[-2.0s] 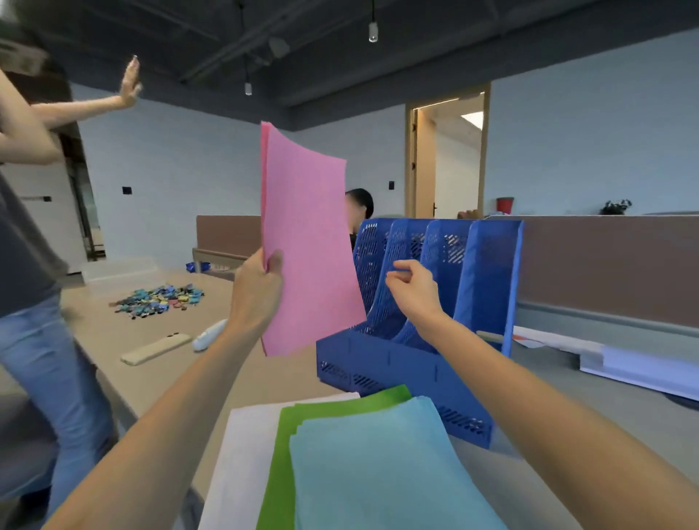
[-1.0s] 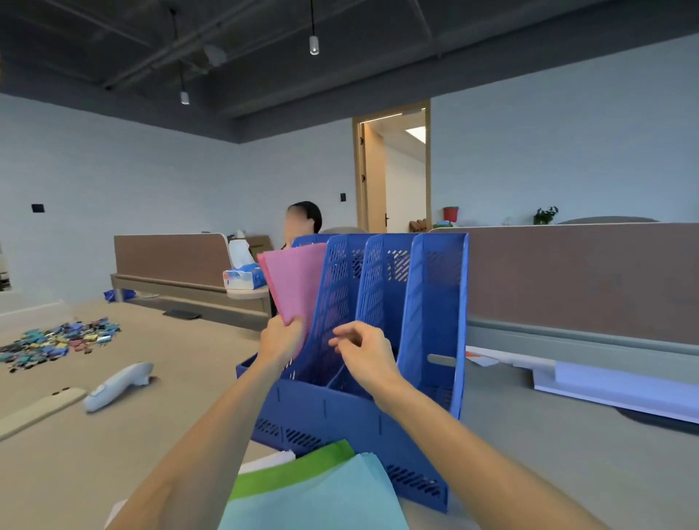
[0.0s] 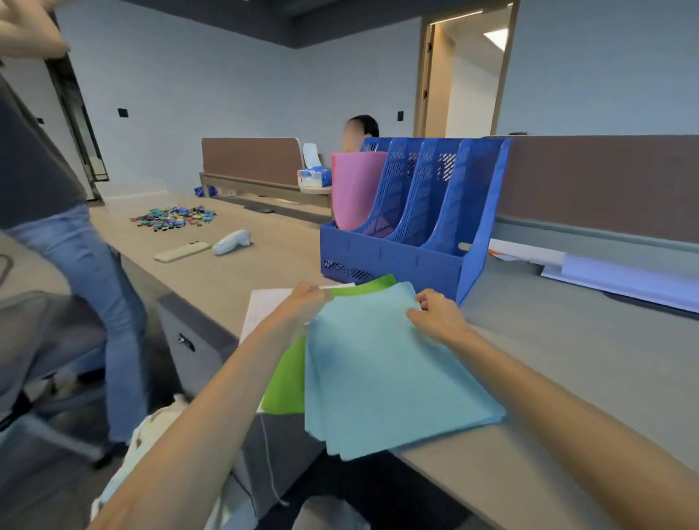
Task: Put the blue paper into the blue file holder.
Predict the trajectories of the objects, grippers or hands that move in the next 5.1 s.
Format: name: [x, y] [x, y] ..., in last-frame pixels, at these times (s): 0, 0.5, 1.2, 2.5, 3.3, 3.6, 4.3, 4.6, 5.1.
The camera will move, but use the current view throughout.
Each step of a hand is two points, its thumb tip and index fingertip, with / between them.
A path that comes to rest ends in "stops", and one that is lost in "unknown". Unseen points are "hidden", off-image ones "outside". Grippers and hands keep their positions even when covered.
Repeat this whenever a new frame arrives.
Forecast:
light blue paper stack: [382, 366] [375, 358] [355, 258] [367, 275] [363, 256] [371, 249] [339, 205] [341, 142] [403, 154]
left hand: [331, 294]/[326, 290] [320, 327]/[313, 320] [305, 209]/[308, 197] [323, 250]/[327, 236] [325, 230]/[321, 222] [335, 237]/[331, 229] [313, 211]/[318, 209] [314, 149]/[320, 158] [381, 151]/[377, 159]
right hand: [410, 313]/[414, 305] [390, 341]/[412, 355] [406, 228]/[415, 224] [395, 256]/[395, 251] [397, 243]/[400, 236] [406, 253]/[407, 246] [376, 227]/[372, 234] [420, 201]/[418, 190] [428, 208]/[420, 199]

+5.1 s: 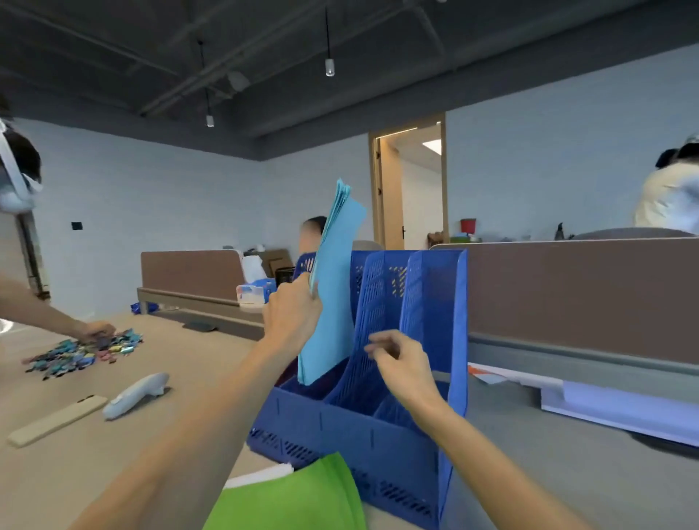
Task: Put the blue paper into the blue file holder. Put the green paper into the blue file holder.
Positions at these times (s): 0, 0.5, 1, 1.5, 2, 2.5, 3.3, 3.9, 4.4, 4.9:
light blue paper stack: [333, 290] [334, 320] [333, 330] [330, 350] stops
green paper stack: [295, 505] [295, 505] [295, 505] [295, 505] outside [279, 463] [272, 412] [266, 400] [261, 371] [315, 284]
left hand: [312, 279]/[309, 286] [340, 341]/[333, 338] [328, 335]/[299, 291] [232, 469]/[238, 442] outside outside/[157, 476] [118, 443]/[85, 406] [122, 483]/[129, 447] [151, 423]/[163, 403] [287, 293]/[286, 307]
right hand: [380, 349]/[368, 339] [385, 350]/[373, 341] [379, 351]/[369, 343] [358, 452]/[342, 441] outside [289, 503]/[336, 478] [271, 454]/[294, 417] [263, 476]/[257, 464] [290, 436]/[285, 445] [346, 300]/[372, 277]

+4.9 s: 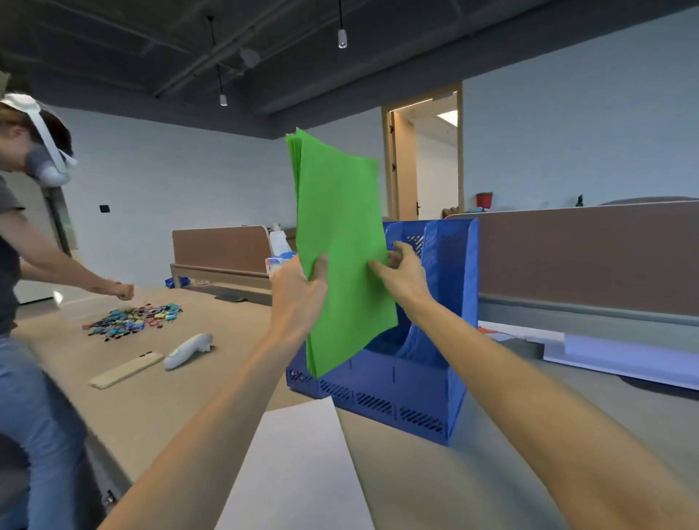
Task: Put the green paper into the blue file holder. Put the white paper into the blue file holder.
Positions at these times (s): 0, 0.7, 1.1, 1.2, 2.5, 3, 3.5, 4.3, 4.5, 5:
green paper stack: [342, 251] [408, 267] [410, 262] [412, 257] [399, 312] stops
white paper stack: [297, 475] [297, 475] [297, 475] [297, 475] [297, 455] [289, 457] [292, 310] [337, 339] [372, 272] [418, 248]
left hand: [325, 254]/[323, 266] [400, 272]/[401, 260] [407, 278]/[408, 271] [408, 282]/[412, 279] [202, 503]/[166, 483] [193, 493]/[204, 486] [157, 376]/[148, 361] [266, 368]/[268, 354] [312, 281]/[323, 289] [410, 229]/[403, 236]
right hand: [372, 261]/[393, 243] [411, 263]/[406, 247] [419, 263]/[414, 245] [424, 263]/[418, 244] [316, 481]/[328, 456] [291, 497]/[304, 497] [293, 347]/[299, 333] [358, 351]/[350, 345] [403, 270]/[396, 270] [428, 252]/[428, 237]

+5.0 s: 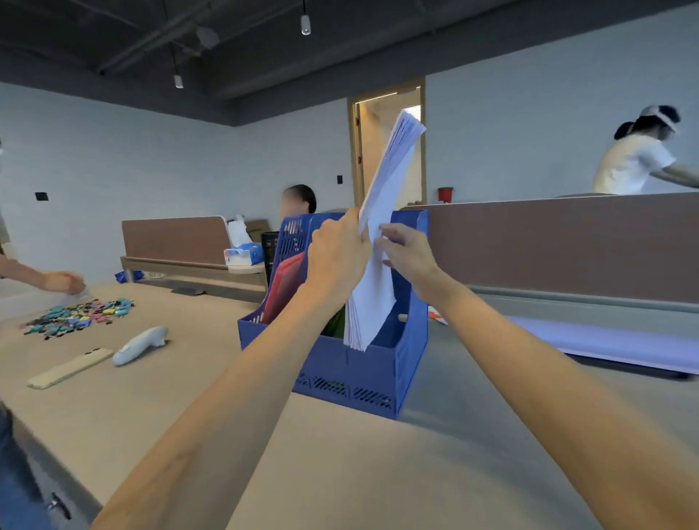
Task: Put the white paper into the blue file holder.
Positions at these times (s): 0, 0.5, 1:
white paper stack: [376, 238] [413, 261] [398, 276]
left hand: [358, 218]/[353, 224] [400, 254]/[399, 246] [412, 294]/[398, 289]
right hand: [378, 240]/[378, 226] [442, 263]/[422, 251] [445, 287]/[426, 275]

